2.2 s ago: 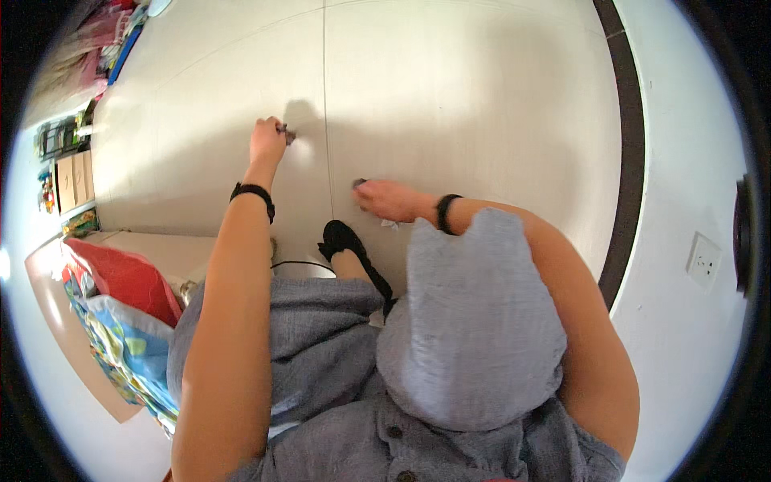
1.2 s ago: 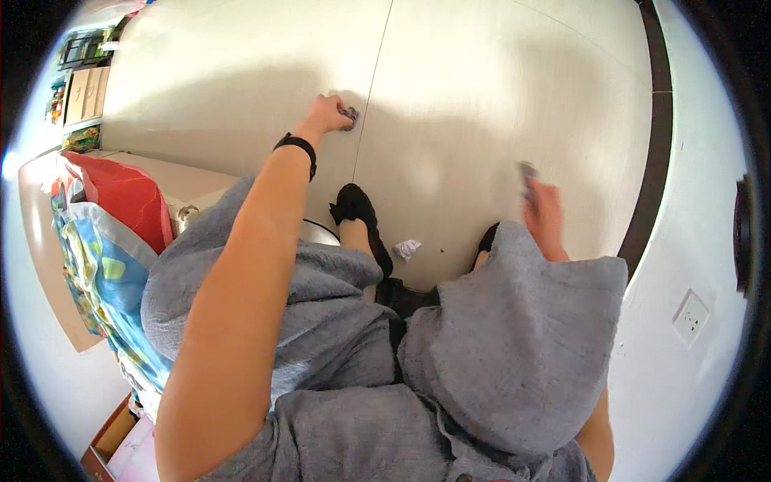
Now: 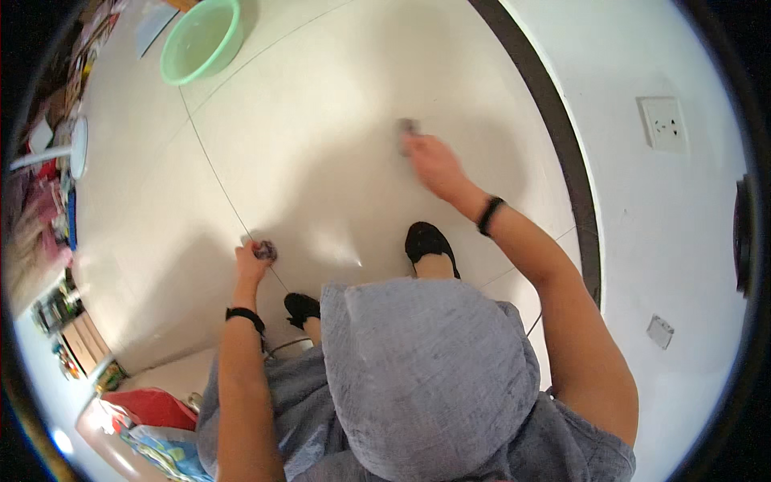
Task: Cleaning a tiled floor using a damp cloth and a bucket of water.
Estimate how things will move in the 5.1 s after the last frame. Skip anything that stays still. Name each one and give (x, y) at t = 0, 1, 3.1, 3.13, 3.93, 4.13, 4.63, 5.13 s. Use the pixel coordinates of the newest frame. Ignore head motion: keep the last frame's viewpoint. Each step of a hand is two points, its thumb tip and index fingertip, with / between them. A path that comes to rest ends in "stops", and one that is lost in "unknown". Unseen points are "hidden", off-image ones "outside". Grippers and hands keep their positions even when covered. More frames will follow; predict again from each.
purple-gray cloth: (265, 251) (257, 239) (254, 244) (255, 242) (264, 237) (251, 239) (246, 228) (228, 239)
purple-gray cloth: (408, 134) (481, 175) (306, 183) (315, 163) (376, 200) (347, 216) (540, 193) (477, 102)
left hand: (267, 257)/(256, 243) (255, 244)/(248, 238) (258, 249)/(249, 246) (259, 246)/(249, 243) (267, 240)/(255, 233) (254, 237)/(243, 229) (251, 229)/(242, 222) (232, 239)/(224, 230)
right hand: (412, 148)/(409, 141) (478, 180)/(469, 157) (310, 197)/(312, 195) (324, 179)/(324, 175) (394, 216)/(389, 210) (366, 219)/(359, 213) (537, 202)/(540, 187) (462, 112)/(463, 108)

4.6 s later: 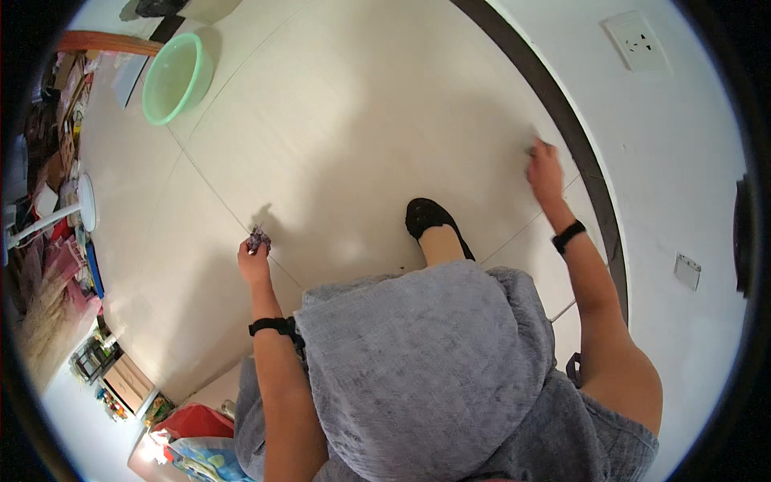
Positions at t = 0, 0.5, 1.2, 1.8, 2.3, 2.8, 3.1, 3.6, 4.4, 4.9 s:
purple-gray cloth: (258, 241) (242, 254) (233, 244) (225, 224) (215, 220) (214, 215) (228, 204) (213, 229) (227, 241) (192, 221)
purple-gray cloth: (534, 147) (450, 71) (476, 129) (580, 206) (473, 182) (600, 272) (536, 211) (563, 248) (456, 167) hidden
left hand: (262, 241)/(252, 237) (246, 253)/(237, 247) (237, 242)/(228, 235) (229, 224)/(220, 217) (220, 220)/(213, 211) (223, 213)/(216, 204) (232, 208)/(226, 198) (218, 227)/(213, 219) (231, 243)/(224, 233) (195, 224)/(185, 216)
right hand: (532, 157)/(532, 141) (437, 85)/(438, 80) (471, 142)/(470, 127) (577, 213)/(581, 199) (462, 200)/(461, 184) (601, 263)/(604, 262) (536, 223)/(536, 208) (550, 253)/(558, 244) (446, 196)/(442, 180) (582, 296)/(582, 295)

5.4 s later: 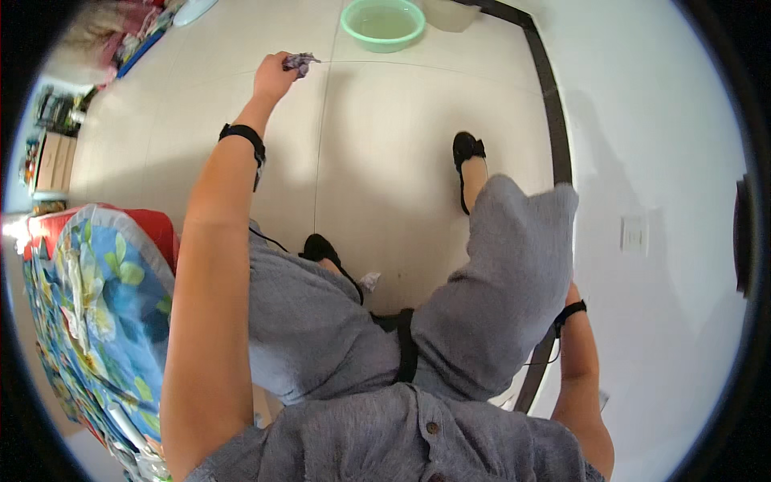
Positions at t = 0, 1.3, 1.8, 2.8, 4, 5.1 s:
purple-gray cloth: (298, 64) hidden (376, 452) (392, 341) (390, 227) (321, 294)
purple-gray cloth: hidden (407, 68) (437, 74) (373, 132) (346, 172) (351, 163)
left hand: (294, 67)/(289, 55) (291, 186)/(274, 180) (383, 450)/(367, 457) (395, 347)/(380, 344) (400, 234)/(393, 222) (327, 297)/(317, 293)
right hand: (547, 247)/(547, 248) (403, 60)/(388, 66) (436, 71)/(427, 74) (361, 132)/(350, 138) (340, 170)/(329, 174) (346, 157)/(334, 161)

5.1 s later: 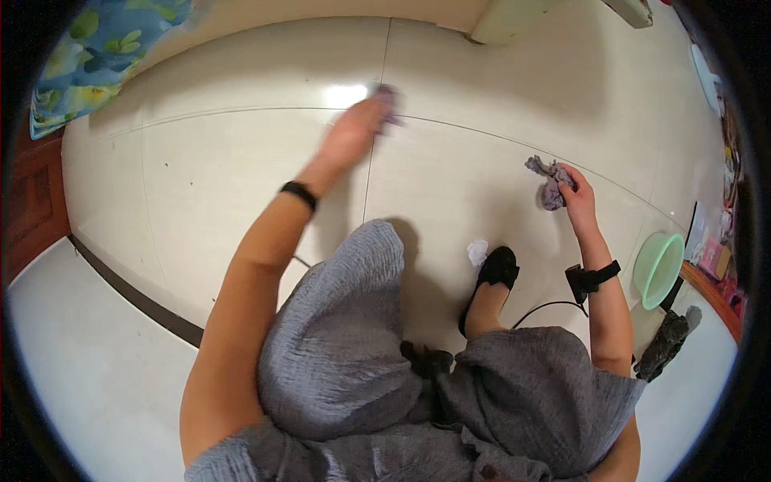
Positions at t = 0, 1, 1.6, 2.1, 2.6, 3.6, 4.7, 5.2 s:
purple-gray cloth: (385, 106) (446, 58) (321, 76) (267, 55) (303, 91) (245, 128) (356, 142) (194, 131)
left hand: (380, 114)/(387, 100) (441, 61)/(455, 56) (314, 84)/(324, 70) (282, 57)/(281, 52) (298, 111)/(309, 91) (241, 141)/(240, 127) (342, 162)/(349, 144) (197, 121)/(201, 119)

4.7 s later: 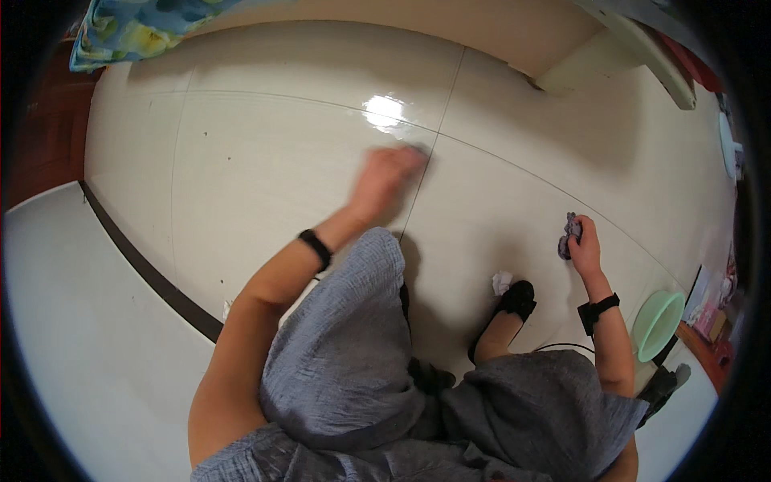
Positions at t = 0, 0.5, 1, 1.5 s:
purple-gray cloth: (414, 157) (245, 110) (338, 31) (240, 103)
left hand: (396, 173)/(408, 157) (251, 100)/(254, 99) (332, 43)/(336, 26) (230, 110)/(226, 91)

